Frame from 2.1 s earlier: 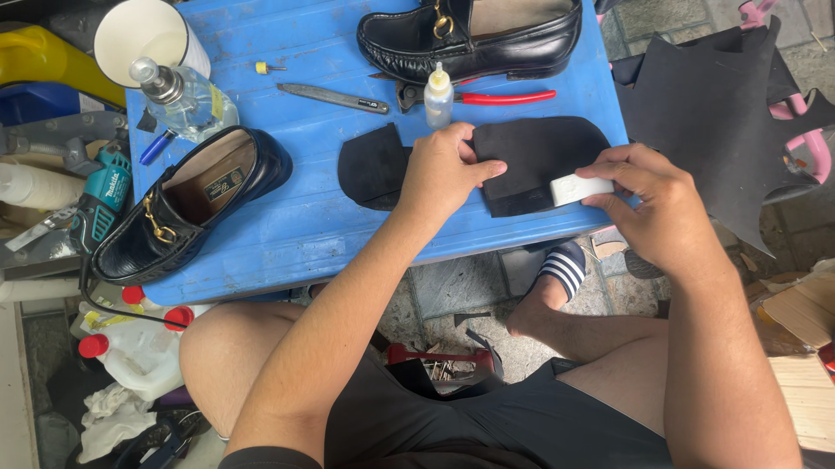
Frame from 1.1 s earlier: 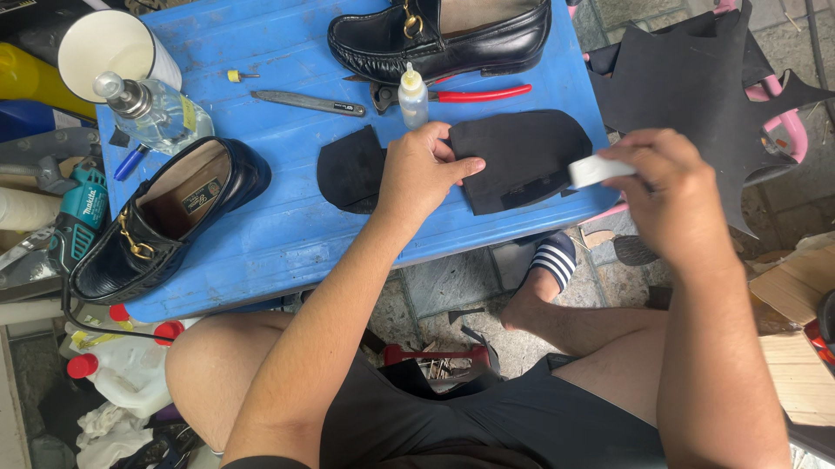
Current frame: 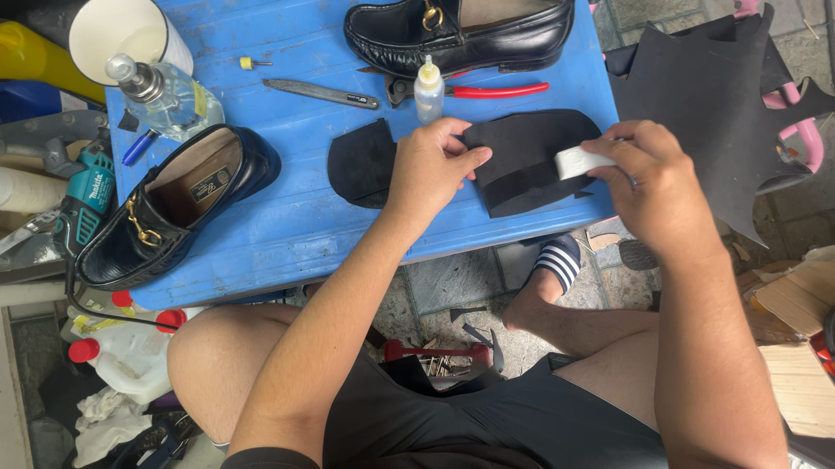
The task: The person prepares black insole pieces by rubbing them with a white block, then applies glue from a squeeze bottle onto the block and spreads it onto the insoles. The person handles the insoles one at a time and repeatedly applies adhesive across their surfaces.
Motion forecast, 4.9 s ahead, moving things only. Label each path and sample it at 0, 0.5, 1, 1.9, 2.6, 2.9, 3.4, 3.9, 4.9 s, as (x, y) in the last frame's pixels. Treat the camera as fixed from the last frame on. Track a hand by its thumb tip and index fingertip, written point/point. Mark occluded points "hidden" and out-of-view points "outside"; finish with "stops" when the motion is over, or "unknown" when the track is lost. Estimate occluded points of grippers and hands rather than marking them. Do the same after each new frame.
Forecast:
white sponge block: (584, 160) (583, 165) (551, 163) (629, 142) (510, 164) (583, 137) (571, 150) (638, 127) (597, 137)
left hand: (490, 152)/(475, 132) (491, 151)/(478, 136) (489, 151)/(472, 133) (487, 151)/(471, 134) (478, 132)/(474, 146) (478, 134)/(475, 145) (481, 135)/(477, 146) (473, 121)/(464, 141) (499, 179)/(473, 194)
right hand: (596, 170)/(587, 147) (589, 180)/(596, 147) (559, 180)/(561, 144) (636, 154)/(633, 127) (530, 172)/(515, 147) (595, 148)/(590, 127) (578, 166)/(584, 137) (635, 147)/(654, 112) (605, 151)/(606, 123)

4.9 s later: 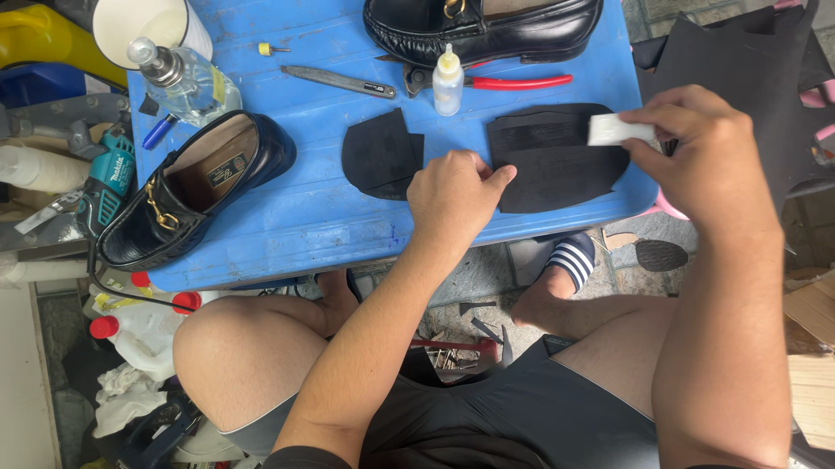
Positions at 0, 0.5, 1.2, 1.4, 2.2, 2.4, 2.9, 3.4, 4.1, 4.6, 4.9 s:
white sponge block: (620, 130) (512, 124) (659, 124) (642, 110) (628, 137) (699, 146) (658, 150) (790, 158) (817, 114) (526, 128) (507, 125)
large black sole piece: (558, 158) (533, 174) (556, 159) (561, 163) (563, 160) (574, 163) (580, 159) (741, 140) (727, 104) stops
large black sole piece: hidden hidden hidden hidden hidden (521, 135) (521, 135) (521, 135) (566, 153) (549, 172) (549, 180)
left hand: (515, 171)/(488, 186) (515, 173)/(487, 184) (516, 173)/(488, 186) (520, 165)/(487, 184) (520, 177)/(492, 181) (523, 171)/(490, 180) (531, 171)/(493, 175) (660, 147)/(625, 133) (539, 220)/(533, 166) (520, 221)/(533, 193) (511, 221)/(534, 195)
right hand: (628, 146)/(630, 116) (530, 141)/(524, 110) (661, 137)/(667, 107) (645, 130)/(657, 97) (635, 154)/(643, 120) (704, 165)/(724, 124) (676, 169)/(658, 153) (811, 172)/(781, 165) (809, 124)/(810, 117) (536, 144)/(539, 110) (526, 142)/(514, 118)

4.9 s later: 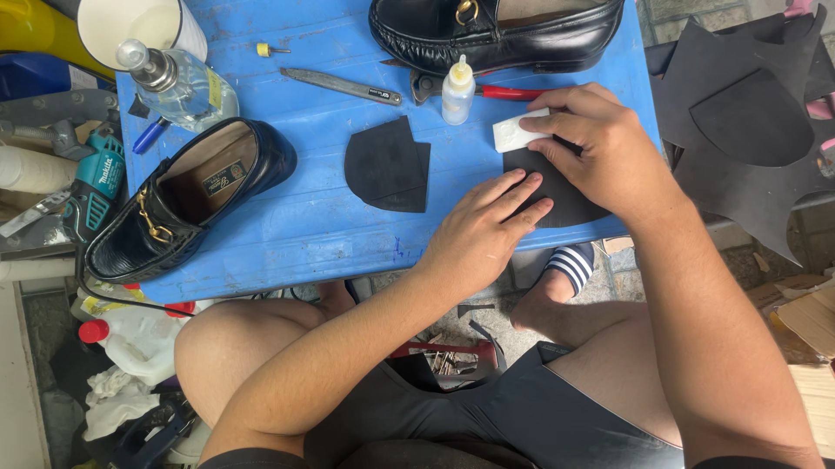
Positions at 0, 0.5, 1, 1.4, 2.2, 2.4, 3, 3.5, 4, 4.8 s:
white sponge block: (522, 130) (598, 132) (687, 132) (522, 150) (688, 167) (623, 151) (580, 163) (659, 159) (533, 186) (608, 195)
large black sole piece: (566, 189) (571, 177) (571, 174) (562, 193) (573, 174) (571, 176) (568, 173) (572, 172) (564, 167) (575, 174)
left hand: (522, 228)/(546, 202) (527, 229)/(547, 201) (532, 227)/(539, 205) (534, 227)/(537, 206) (528, 229)/(535, 206) (533, 249)/(533, 212) (546, 271)/(532, 211) (542, 281)/(537, 221) (540, 287)/(537, 223) (491, 221)/(513, 197)
right hand: (541, 148)/(530, 123) (613, 148)/(610, 130) (687, 150)/(699, 127) (534, 170)/(531, 143) (688, 179)/(695, 155) (633, 171)/(642, 150) (596, 184)/(586, 159) (664, 183)/(674, 158) (551, 208)/(546, 182) (623, 212)/(628, 189)

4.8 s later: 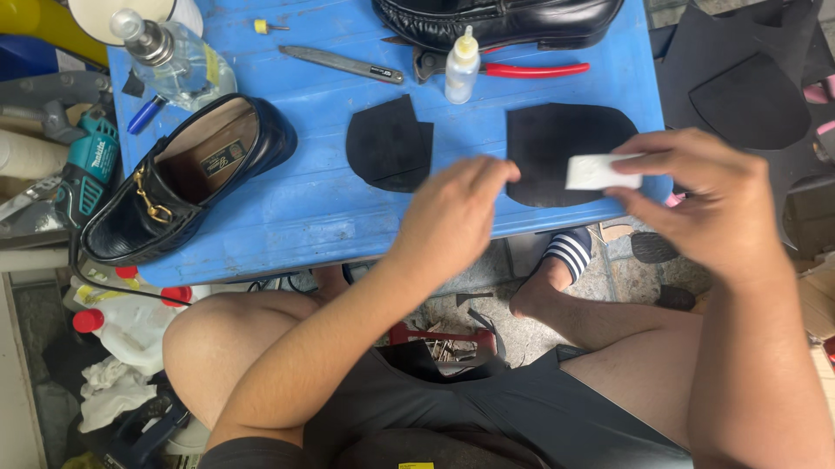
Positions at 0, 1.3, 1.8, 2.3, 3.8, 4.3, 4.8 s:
white sponge block: (603, 172) (583, 182) (673, 158) (548, 179) outside outside (758, 93)
large black sole piece: (570, 150) (563, 145) (563, 146) (565, 140) (798, 193) (782, 172) (782, 172)
left hand: (487, 204)/(508, 179) (467, 173)/(505, 150) (467, 174)/(504, 152) (463, 174)/(505, 150) (783, 210)/(737, 157) (767, 271)/(777, 236) (405, 179)/(371, 95)
right hand: (619, 189)/(624, 165) (601, 201)/(602, 176) (677, 171)/(682, 150) (576, 196)/(569, 172) outside outside (757, 116)/(740, 111)

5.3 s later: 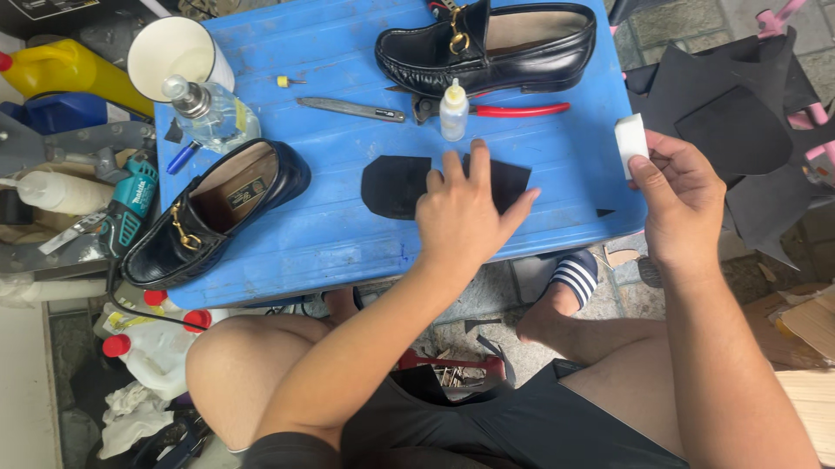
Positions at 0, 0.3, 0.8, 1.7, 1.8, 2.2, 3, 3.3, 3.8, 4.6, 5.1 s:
white sponge block: (631, 145) (621, 147) (583, 146) (629, 153) (602, 153) (579, 172) (552, 183) (633, 194) (558, 201) (547, 212) (615, 198)
small black heel piece: (504, 185) (502, 192) (561, 184) (555, 177) (560, 179) (554, 182) (559, 176) (558, 179) (553, 181) (556, 182) (557, 189)
left hand: (531, 198)/(473, 141) (501, 242)/(508, 153) (552, 226)/(541, 193) (543, 217)/(536, 200) (547, 223)/(540, 205) (536, 228)/(540, 204) (533, 236)/(537, 207) (533, 233)/(538, 206) (511, 172)/(537, 130) (551, 192)/(542, 143) (554, 194)/(543, 143)
right hand: (637, 159)/(639, 136) (625, 165)/(638, 139) (583, 165)/(599, 130) (626, 173)/(644, 148) (604, 171)/(621, 147) (590, 187)/(591, 161) (562, 200)/(566, 175) (637, 206)/(644, 184) (570, 220)/(573, 189) (556, 231)/(554, 203) (620, 217)/(622, 187)

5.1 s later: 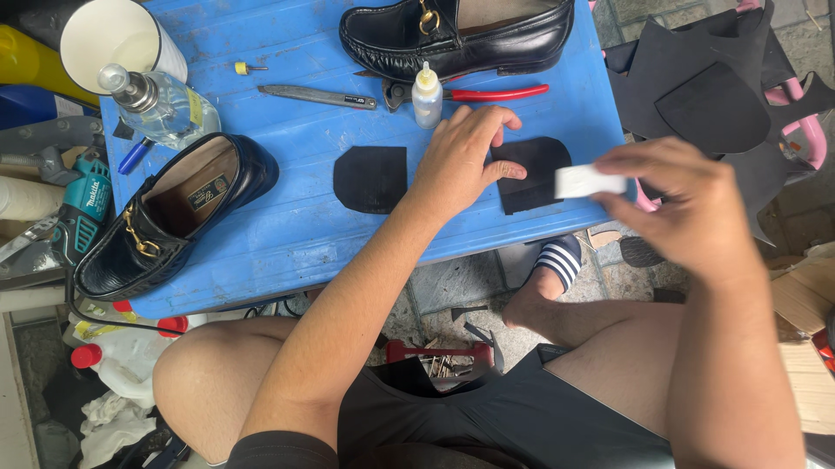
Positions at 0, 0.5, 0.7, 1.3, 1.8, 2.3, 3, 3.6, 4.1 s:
white sponge block: (590, 181) (607, 160) (536, 180) (594, 150) (614, 130) (515, 152) (612, 146) (801, 149) outside
small black heel piece: (532, 173) (530, 173) (531, 170) (532, 172) (528, 170) (536, 180) (541, 169) (739, 141) (800, 113)
small black heel piece: (370, 179) (370, 179) (370, 179) (370, 179) (370, 179) (370, 179) (370, 179) (370, 179) (357, 201)
left hand: (529, 179)/(516, 127) (531, 203)/(511, 119) (526, 238)/(507, 118) (527, 235)/(508, 110) (526, 231)/(501, 109) (524, 221)/(507, 191) (537, 214)/(522, 141) (655, 223)/(646, 130) (390, 219)/(355, 168)
right hand: (596, 200)/(597, 169) (611, 180)/(616, 150) (554, 196)/(550, 166) (601, 170)/(605, 142) (617, 147)/(621, 121) (533, 167)/(530, 141) (623, 166)/(617, 139) (825, 163)/(805, 159) outside/(834, 124)

